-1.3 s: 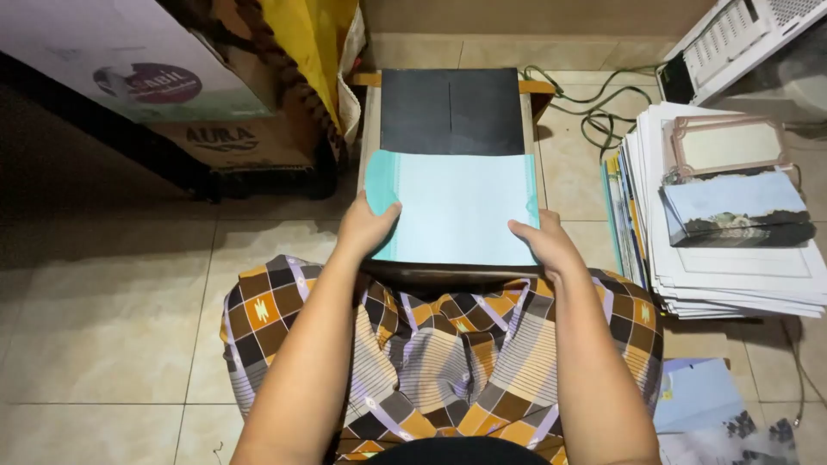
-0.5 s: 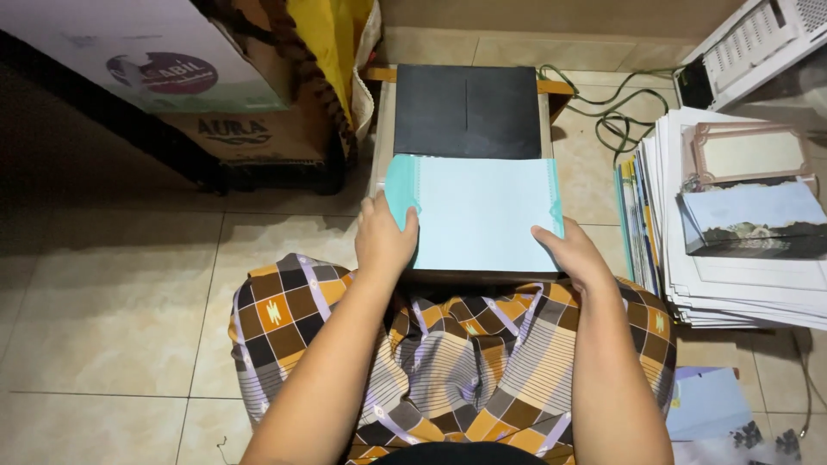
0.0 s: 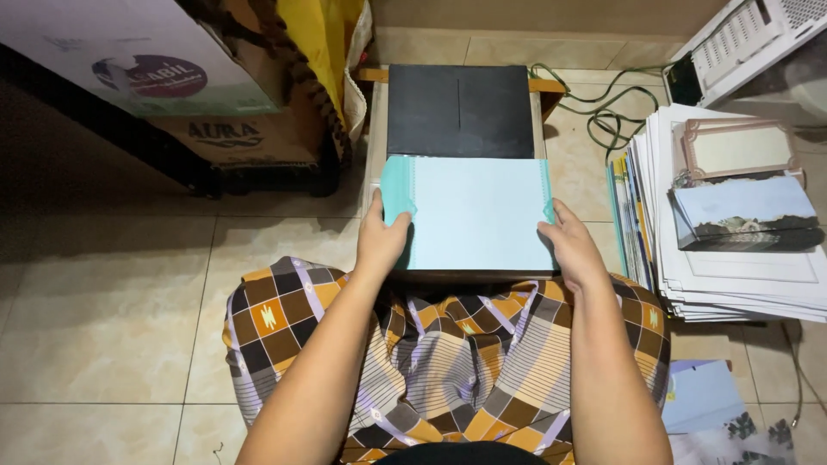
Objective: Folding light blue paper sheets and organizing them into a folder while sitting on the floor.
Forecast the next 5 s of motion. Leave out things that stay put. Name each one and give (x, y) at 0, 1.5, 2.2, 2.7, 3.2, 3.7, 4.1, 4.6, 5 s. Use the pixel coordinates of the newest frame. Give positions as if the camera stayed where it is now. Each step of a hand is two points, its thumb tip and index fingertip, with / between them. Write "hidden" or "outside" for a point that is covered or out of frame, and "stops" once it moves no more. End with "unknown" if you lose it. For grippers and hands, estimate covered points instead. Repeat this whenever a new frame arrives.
left hand: (406, 213)/(376, 193) (470, 231)/(470, 200) (467, 226)/(460, 193) (472, 228)/(467, 195) (465, 216)/(457, 182) (469, 216)/(460, 181) (437, 201)/(422, 172) (459, 232)/(451, 198) (461, 235)/(452, 197)
right hand: (543, 225)/(558, 204) (486, 242)/(484, 208) (489, 230)/(478, 202) (481, 218)/(471, 188) (486, 226)/(472, 198) (489, 209)/(479, 180) (481, 211)/(479, 181) (484, 212)/(478, 185) (476, 224)/(475, 222)

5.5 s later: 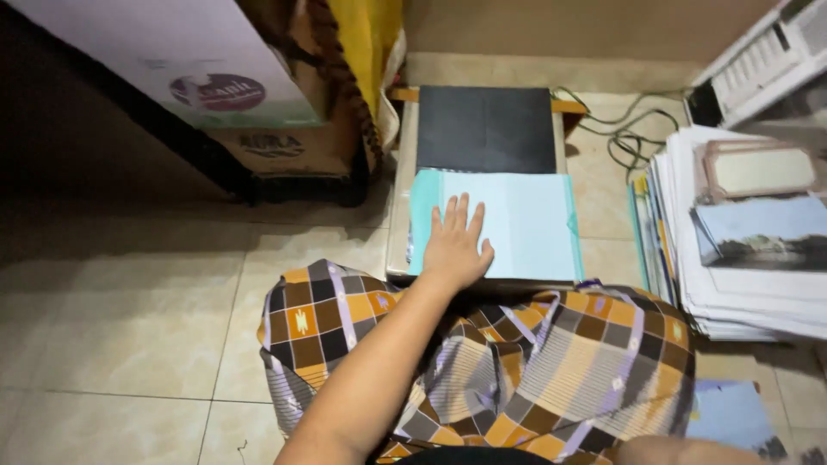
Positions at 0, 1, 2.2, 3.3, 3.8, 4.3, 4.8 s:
stack of light blue sheets with teal edges: (498, 226) (497, 234) (499, 237) (500, 239) (502, 241) (507, 241) (509, 242)
left hand: (486, 245)/(480, 210) (445, 219)/(421, 192) (424, 191)/(414, 192) (432, 199)/(415, 202) (430, 202)/(407, 193) (436, 210)/(407, 200) (446, 216)/(415, 199)

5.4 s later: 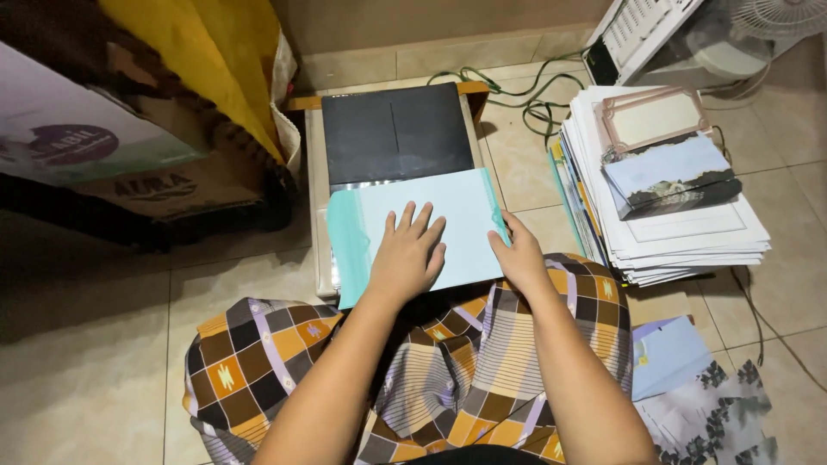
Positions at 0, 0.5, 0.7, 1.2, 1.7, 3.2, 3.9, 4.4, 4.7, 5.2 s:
light blue sheet with teal edges and cream back: (420, 238) (430, 230) (435, 231) (459, 231) (425, 239) (432, 243) stops
left hand: (440, 245)/(441, 220) (441, 244)/(433, 216) (441, 244)/(433, 216) (411, 230)/(423, 227) (377, 211)/(379, 197) (437, 221)/(432, 191) (436, 221)/(428, 190) (438, 214)/(438, 185) (439, 217)/(442, 190) (439, 225)/(436, 193)
right hand: (491, 233)/(503, 213) (503, 231)/(504, 211) (507, 230)/(505, 220) (550, 214)/(539, 215) (447, 259)/(444, 232) (462, 243)/(450, 214) (471, 246)/(450, 215) (465, 241)/(453, 210) (463, 229)/(456, 201) (469, 240)/(457, 211)

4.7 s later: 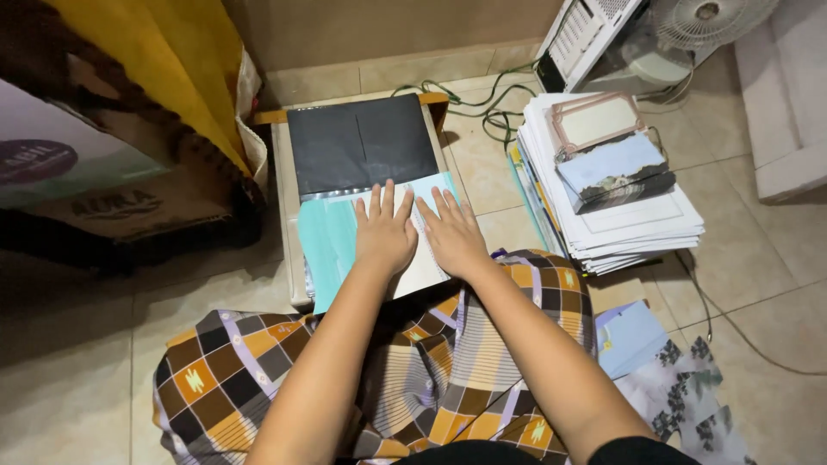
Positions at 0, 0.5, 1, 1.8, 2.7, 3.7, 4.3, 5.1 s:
right hand: (432, 228)/(422, 202) (438, 238)/(425, 212) (444, 251)/(416, 223) (440, 246)/(420, 219) (431, 220)/(409, 191) (446, 252)/(427, 221) (440, 234)/(423, 204) (434, 217)/(416, 190)

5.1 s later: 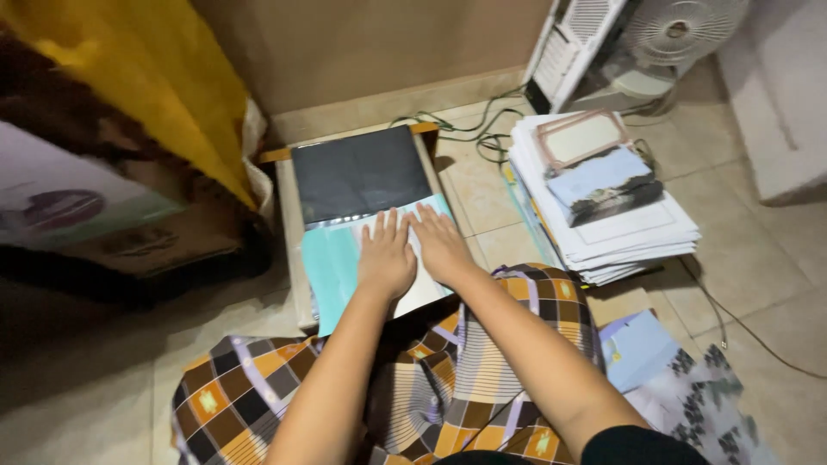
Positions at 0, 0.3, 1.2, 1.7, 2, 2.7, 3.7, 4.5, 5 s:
right hand: (429, 239)/(411, 214) (452, 281)/(430, 253) (424, 235)/(402, 213) (433, 250)/(415, 225) (433, 254)/(413, 231) (435, 263)/(419, 236) (439, 262)/(422, 235) (433, 266)/(419, 243) (445, 305)/(447, 287)

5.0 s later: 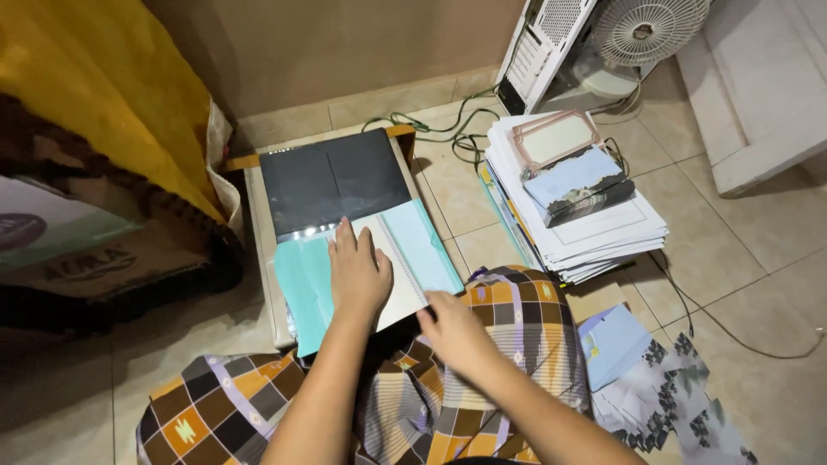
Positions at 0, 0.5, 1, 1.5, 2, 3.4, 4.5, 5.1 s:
light blue sheet with teal edges and cream back: (381, 273) (401, 278) (370, 270) (371, 273) (376, 274) stops
left hand: (377, 251)/(366, 228) (386, 282)/(393, 249) (349, 264)/(313, 228) (385, 264)/(380, 236) (384, 263)/(377, 235) (386, 262)/(374, 234) (384, 261)/(373, 233) (385, 243)/(374, 221)
right hand: (423, 314)/(425, 295) (429, 259)/(425, 250) (415, 272)/(411, 252) (414, 286)/(392, 263) (421, 290)/(397, 262) (418, 277)/(399, 246) (422, 287)/(399, 259) (413, 292)/(402, 264)

